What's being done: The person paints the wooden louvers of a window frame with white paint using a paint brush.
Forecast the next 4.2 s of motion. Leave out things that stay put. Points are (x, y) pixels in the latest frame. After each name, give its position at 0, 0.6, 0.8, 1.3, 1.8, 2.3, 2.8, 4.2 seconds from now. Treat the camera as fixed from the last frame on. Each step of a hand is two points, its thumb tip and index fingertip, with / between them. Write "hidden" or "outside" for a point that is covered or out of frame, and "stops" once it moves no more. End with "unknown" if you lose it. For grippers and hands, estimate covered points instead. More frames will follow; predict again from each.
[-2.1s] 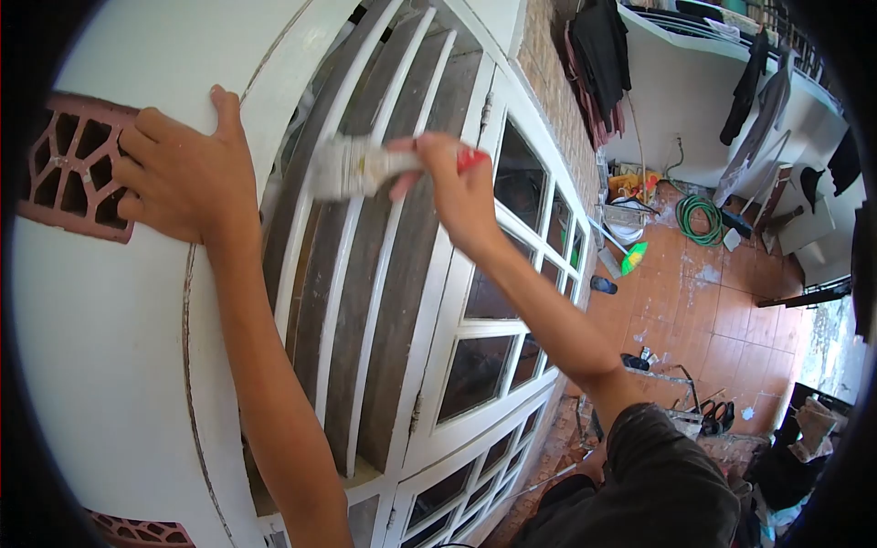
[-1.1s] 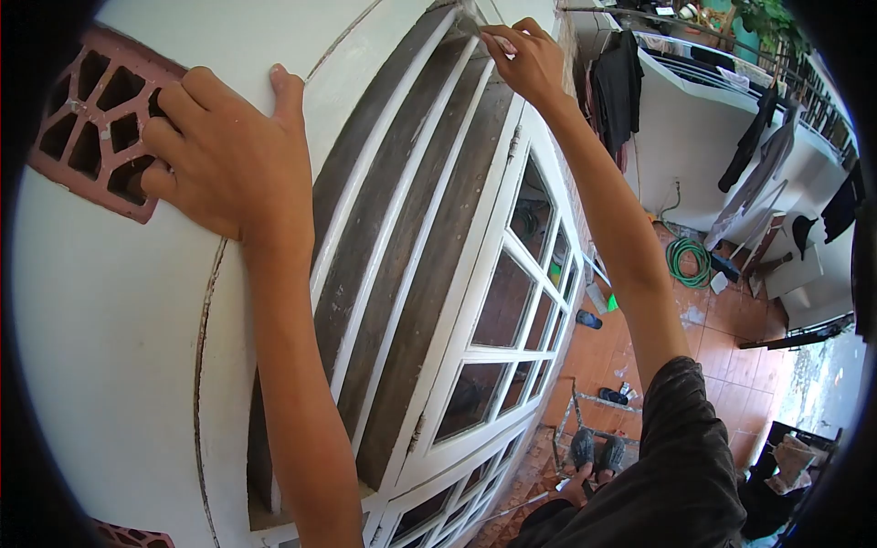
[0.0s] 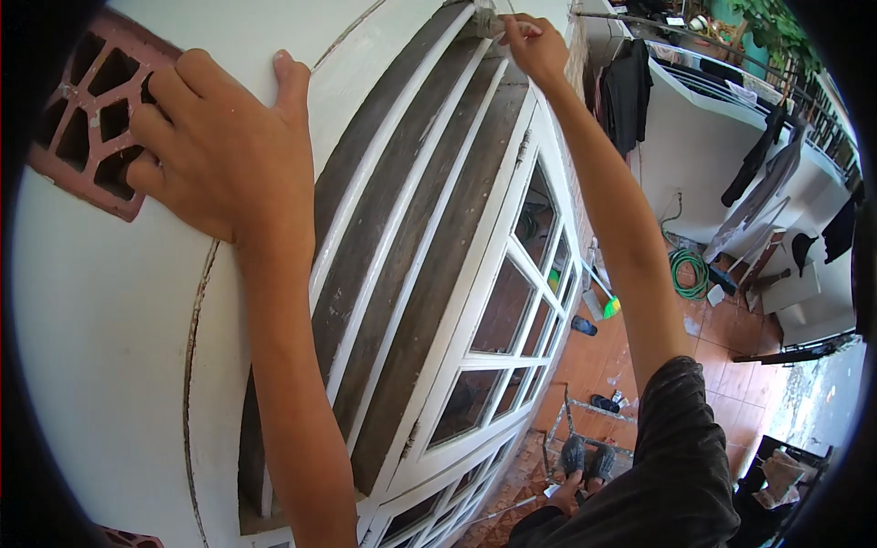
paint brush with red-tipped handle: (503, 26) (514, 19) (508, 20) (501, 36) (479, 40) (511, 46) (497, 42) (524, 68)
left hand: (274, 60)/(210, 91) (272, 57)/(211, 92) (273, 56)/(211, 92) (280, 56)/(207, 86) (280, 56)/(205, 83) (279, 58)/(205, 81) (243, 81)/(181, 86) (266, 71)/(190, 85)
right hand: (507, 21)/(504, 22) (519, 11)/(510, 15) (508, 16)/(507, 9) (508, 29)/(507, 29) (474, 28)/(479, 28) (513, 40)/(513, 40) (497, 46)/(497, 40) (525, 67)/(525, 59)

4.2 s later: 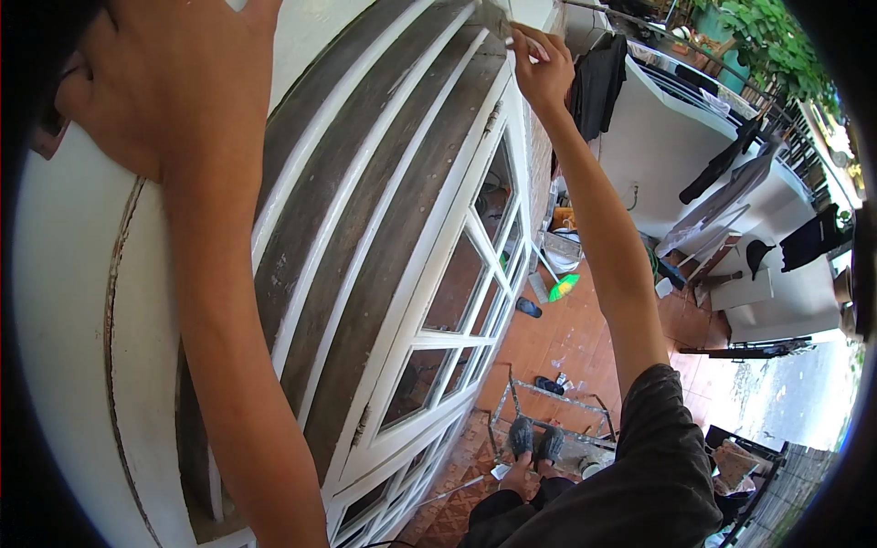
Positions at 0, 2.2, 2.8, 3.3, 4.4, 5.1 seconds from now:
paint brush with red-tipped handle: (511, 34) (467, 482) (356, 491) (357, 456) (345, 449) (355, 451)
right hand: (513, 34)/(514, 26) (514, 487)/(484, 467) (401, 506)/(373, 477) (404, 476)/(378, 443) (391, 457)/(365, 439) (380, 442)/(363, 438)

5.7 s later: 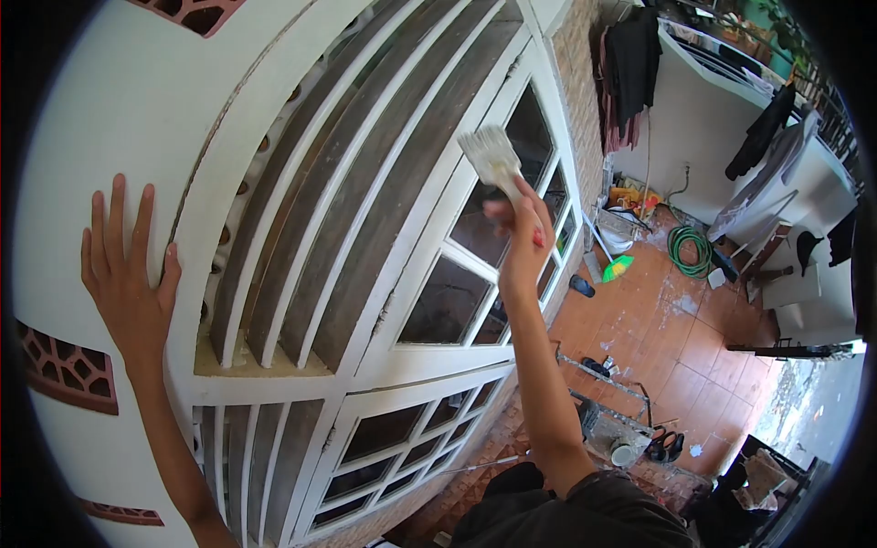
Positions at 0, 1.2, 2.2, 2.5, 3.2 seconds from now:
paint brush with red-tipped handle: (504, 181) (567, 299) (528, 311) (522, 311) (522, 318)
left hand: (154, 242)/(148, 189) outside outside outside outside
right hand: (527, 203)/(515, 183) (590, 320)/(576, 310) (559, 323)/(539, 317) (553, 323)/(533, 318) (553, 329)/(533, 324)

